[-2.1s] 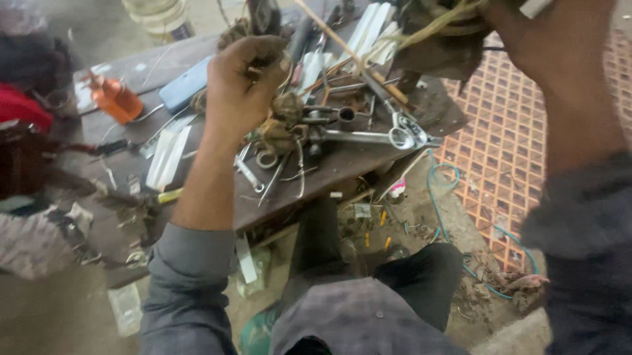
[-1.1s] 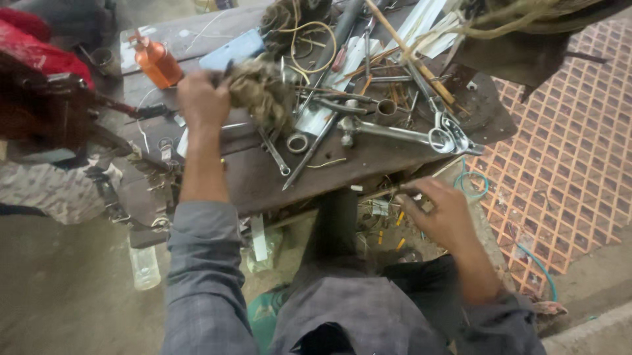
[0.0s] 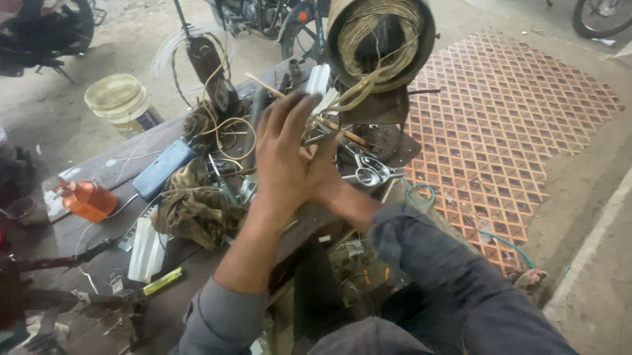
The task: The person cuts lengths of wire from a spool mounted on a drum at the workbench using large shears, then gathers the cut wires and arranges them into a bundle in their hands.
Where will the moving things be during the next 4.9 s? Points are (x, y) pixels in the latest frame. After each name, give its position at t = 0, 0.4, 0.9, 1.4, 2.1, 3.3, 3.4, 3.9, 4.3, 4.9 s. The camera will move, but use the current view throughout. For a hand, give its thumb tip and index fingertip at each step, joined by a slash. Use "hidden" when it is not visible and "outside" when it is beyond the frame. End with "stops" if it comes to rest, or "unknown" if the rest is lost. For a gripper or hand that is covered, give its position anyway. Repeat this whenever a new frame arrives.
dark metal cutting pliers: (280, 170) (293, 164) (382, 182) (468, 147) (386, 91) (388, 82) (379, 84) (397, 94) (393, 152) (390, 134)
yellowish sleeved lead wires: (351, 97) (376, 113) (353, 108) (367, 90) (351, 82) (340, 70) (338, 70) (339, 120) (344, 132) (343, 138)
left hand: (335, 135)/(316, 100) (375, 160)/(385, 134) (295, 122)/(289, 118) (374, 97)/(363, 74) (353, 86)/(356, 68) (340, 74)/(343, 61) (342, 74)/(346, 59) (306, 92)/(314, 91) (358, 131)/(347, 95) (347, 140)/(349, 122)
right hand: (279, 176)/(273, 150) (316, 168)/(313, 139) (372, 195)/(377, 181) (446, 198)/(425, 164) (368, 128)/(360, 115) (396, 103)/(368, 94) (384, 106)/(363, 101) (374, 134)/(384, 126) (377, 180)/(368, 165) (383, 165)/(378, 149)

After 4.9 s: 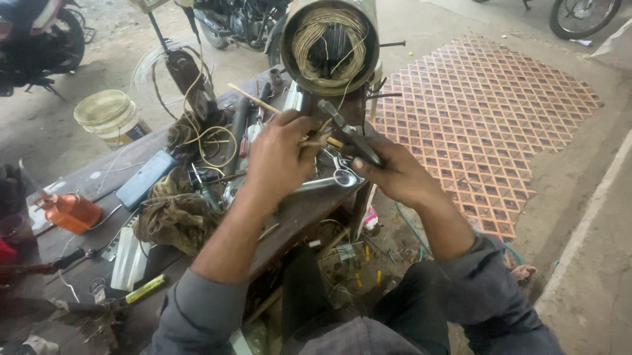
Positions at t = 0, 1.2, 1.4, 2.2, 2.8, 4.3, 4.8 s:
dark metal cutting pliers: (348, 133) (311, 147) (298, 139) (285, 135) (303, 187) (312, 167) (312, 167)
yellowish sleeved lead wires: (316, 140) (257, 139) (263, 136) (252, 142) hidden hidden hidden
left hand: (316, 142)/(317, 124) (263, 129)/(253, 116) (272, 137)/(266, 120) (262, 137)/(262, 133) (229, 173)/(219, 154) (350, 37)/(320, 19) (384, 34)/outside
right hand: (354, 164)/(350, 149) (319, 176)/(318, 172) (307, 163)/(303, 160) (294, 152)/(294, 153) (308, 205)/(316, 191) (370, 92)/(360, 74) (378, 114)/(368, 92)

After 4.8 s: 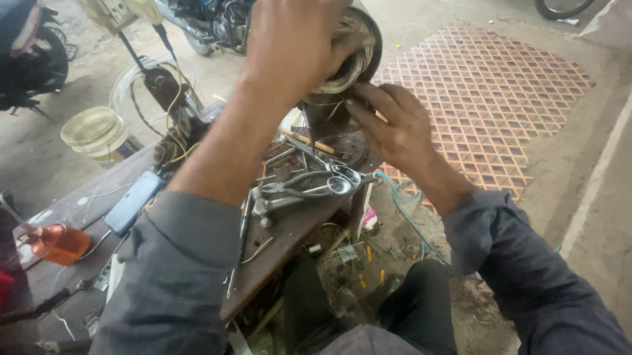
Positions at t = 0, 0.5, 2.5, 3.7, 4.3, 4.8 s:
bundle of pale wire strands: (344, 77) (344, 77) (345, 91) (325, 109) (333, 100) (338, 94)
left hand: (362, 40)/(344, 5) (298, 28)/outside unknown
right hand: (364, 122)/(350, 100) (346, 135)/(349, 92) (336, 129)/(341, 121) (358, 110)/(332, 84) (333, 144)/(328, 104) (340, 138)/(330, 119)

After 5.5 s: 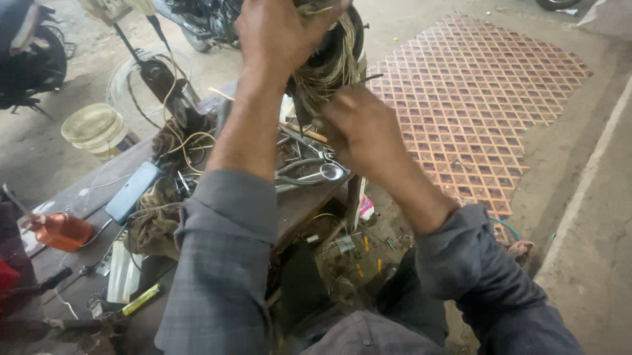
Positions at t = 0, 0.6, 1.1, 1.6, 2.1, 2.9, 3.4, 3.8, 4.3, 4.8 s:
bundle of pale wire strands: (326, 84) (329, 93) (343, 142) (331, 126) (343, 152) (331, 133) (342, 126) (348, 113) (356, 155) (376, 188)
right hand: (320, 123)/(319, 110) (331, 138)/(335, 125) (396, 253)/(404, 244) (429, 273)/(432, 272) (360, 244)/(388, 168) (336, 140)/(328, 99) (335, 157)/(342, 155) (352, 160)/(355, 143) (361, 211)/(364, 198) (379, 269)/(383, 252)

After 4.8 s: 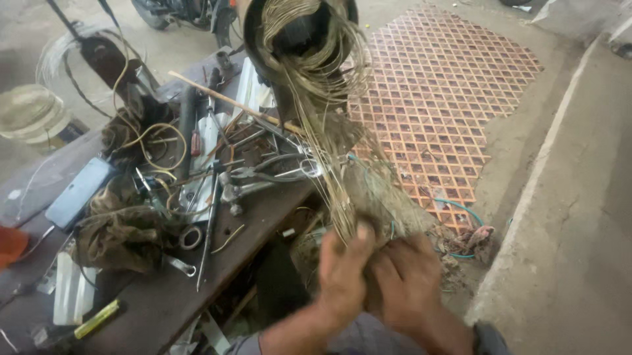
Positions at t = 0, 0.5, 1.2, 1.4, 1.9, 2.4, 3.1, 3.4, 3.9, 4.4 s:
bundle of pale wire strands: (360, 187) (327, 221) (329, 236) (306, 228) (285, 207) (300, 199) (329, 207) (313, 222) (308, 209) (308, 202)
left hand: (359, 226)/(369, 221) (337, 269)/(351, 267) (318, 283)/(328, 285) (294, 274)/(307, 287) (264, 255)/(287, 269) (273, 252)/(297, 269) (339, 251)/(342, 241) (303, 258)/(320, 278) (304, 266)/(327, 287) (335, 246)/(335, 232)
right hand: (365, 272)/(369, 256) (363, 305)/(363, 285) (355, 80)/(341, 65) (356, 94)/(348, 82) (331, 91)/(315, 66) (327, 140)/(328, 128) (351, 294)/(353, 271) (350, 329)/(363, 279) (330, 320)/(345, 255) (336, 284)/(337, 256)

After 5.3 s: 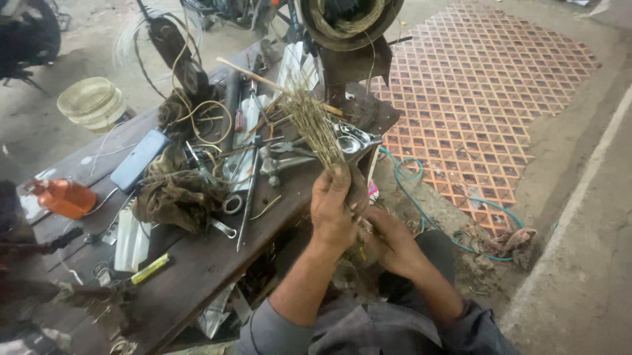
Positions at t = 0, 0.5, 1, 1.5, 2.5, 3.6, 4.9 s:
bundle of pale wire strands: (326, 148) (340, 160) (347, 168) (379, 169) (395, 173) (379, 170) (374, 177)
left hand: (343, 171)/(356, 186) (375, 208)/(374, 193) (362, 212)/(361, 201) (343, 210)/(344, 206) (354, 215)/(356, 215) (357, 209)/(357, 199) (365, 207)/(365, 205)
right hand: (365, 234)/(361, 217) (373, 230)/(361, 226) (381, 236)/(372, 233) (395, 231)/(385, 235) (412, 236)/(395, 242) (402, 234)/(388, 238) (398, 242)/(383, 245)

